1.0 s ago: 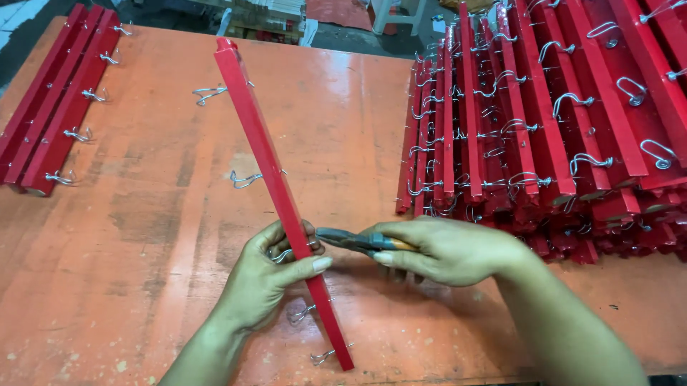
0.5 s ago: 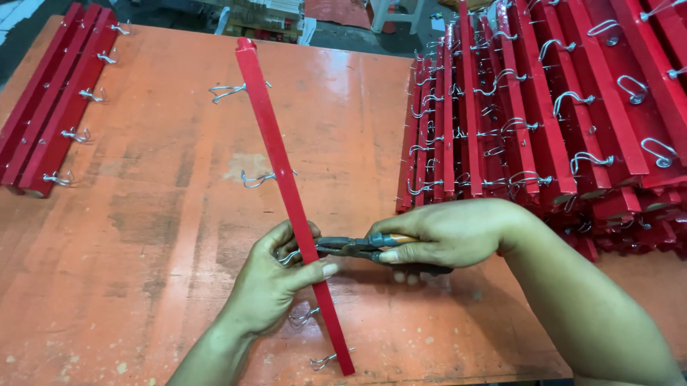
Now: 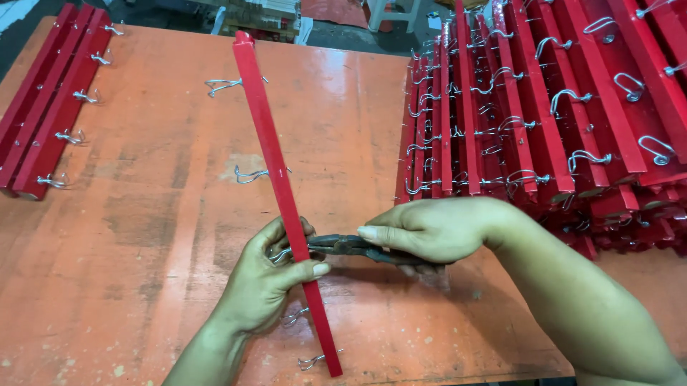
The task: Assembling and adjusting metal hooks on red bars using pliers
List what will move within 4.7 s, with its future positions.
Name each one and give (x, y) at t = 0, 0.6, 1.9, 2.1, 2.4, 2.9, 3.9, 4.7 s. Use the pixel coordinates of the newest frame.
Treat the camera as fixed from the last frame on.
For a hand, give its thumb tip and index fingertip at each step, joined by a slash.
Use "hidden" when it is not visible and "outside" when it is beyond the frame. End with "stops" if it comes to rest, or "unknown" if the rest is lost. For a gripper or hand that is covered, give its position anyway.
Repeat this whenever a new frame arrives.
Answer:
red bar with metal hooks: (287, 205) (275, 212) (306, 217) (298, 208) (308, 214) (329, 204) (327, 274) (313, 287)
pliers with dark handles: (365, 248) (329, 282) (367, 223) (367, 208) (348, 196) (358, 191) (337, 228) (322, 241)
left hand: (325, 269)/(309, 233) (308, 256)/(294, 226) (290, 201)/(287, 192) (276, 202)/(276, 196) (288, 221)/(291, 210) (353, 311)/(375, 264) (283, 220)/(280, 207) (246, 170)/(301, 167)
right hand: (362, 236)/(392, 260) (339, 259)/(341, 317) (374, 226)/(351, 232) (373, 220)/(348, 213) (338, 227)/(324, 196) (347, 174)/(338, 183) (318, 248)/(328, 251) (307, 261)/(320, 267)

